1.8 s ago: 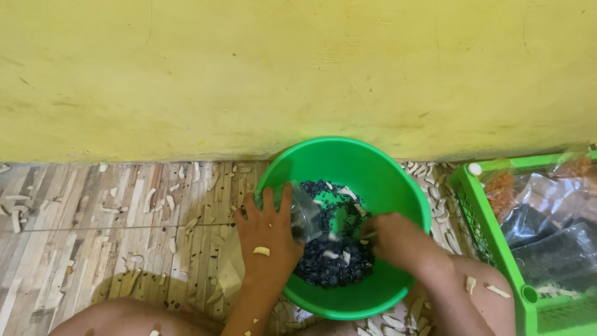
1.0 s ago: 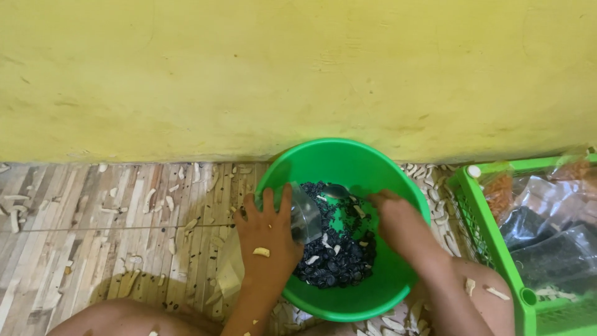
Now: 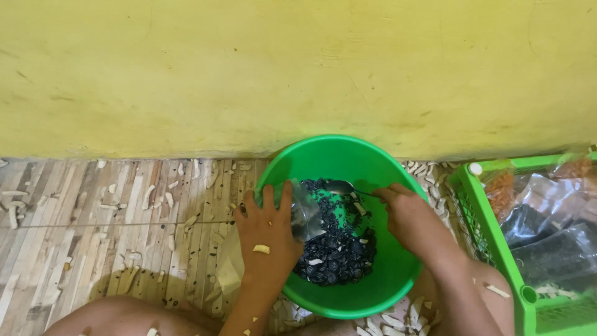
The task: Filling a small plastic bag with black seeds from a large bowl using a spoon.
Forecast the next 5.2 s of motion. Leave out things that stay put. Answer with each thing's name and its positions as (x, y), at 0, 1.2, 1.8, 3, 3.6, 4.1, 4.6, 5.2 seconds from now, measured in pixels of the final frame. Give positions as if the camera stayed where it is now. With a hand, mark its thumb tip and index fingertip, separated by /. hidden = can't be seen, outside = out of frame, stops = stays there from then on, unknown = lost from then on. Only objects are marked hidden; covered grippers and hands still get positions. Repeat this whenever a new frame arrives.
metal spoon: (357, 191) (350, 222) (357, 213) (354, 189) (351, 229) (367, 221) (348, 224) (340, 217)
right hand: (404, 218)/(371, 194) (376, 232)/(344, 222) (387, 222)/(367, 211) (397, 214)/(370, 192) (379, 227)/(360, 228) (411, 232)/(378, 223) (373, 226)/(357, 223) (365, 226)/(338, 218)

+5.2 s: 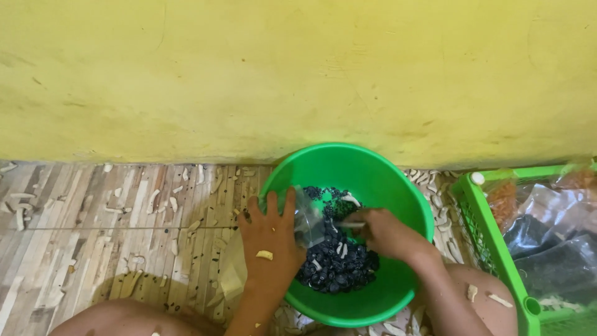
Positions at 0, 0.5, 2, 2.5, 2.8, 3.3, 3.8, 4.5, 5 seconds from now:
metal spoon: (343, 224) (356, 218) (355, 250) (357, 220) (358, 196) (355, 231) (353, 205) (349, 216) (339, 243)
right hand: (367, 234)/(341, 225) (384, 227)/(366, 216) (377, 254)/(349, 250) (386, 229)/(367, 218) (402, 224)/(367, 199) (377, 231)/(362, 231) (405, 232)/(367, 209) (382, 223)/(364, 214) (364, 243)/(337, 241)

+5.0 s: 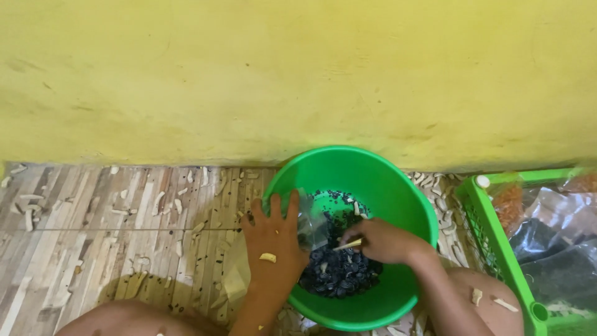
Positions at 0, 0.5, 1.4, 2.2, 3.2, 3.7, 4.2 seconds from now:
metal spoon: (342, 246) (352, 221) (359, 224) (360, 240) (360, 227) (355, 223) (365, 231)
right hand: (368, 246)/(340, 244) (390, 226)/(366, 217) (388, 231)/(367, 223) (382, 240)/(366, 241) (385, 234)/(369, 229) (391, 244)/(355, 224) (390, 236)/(374, 231)

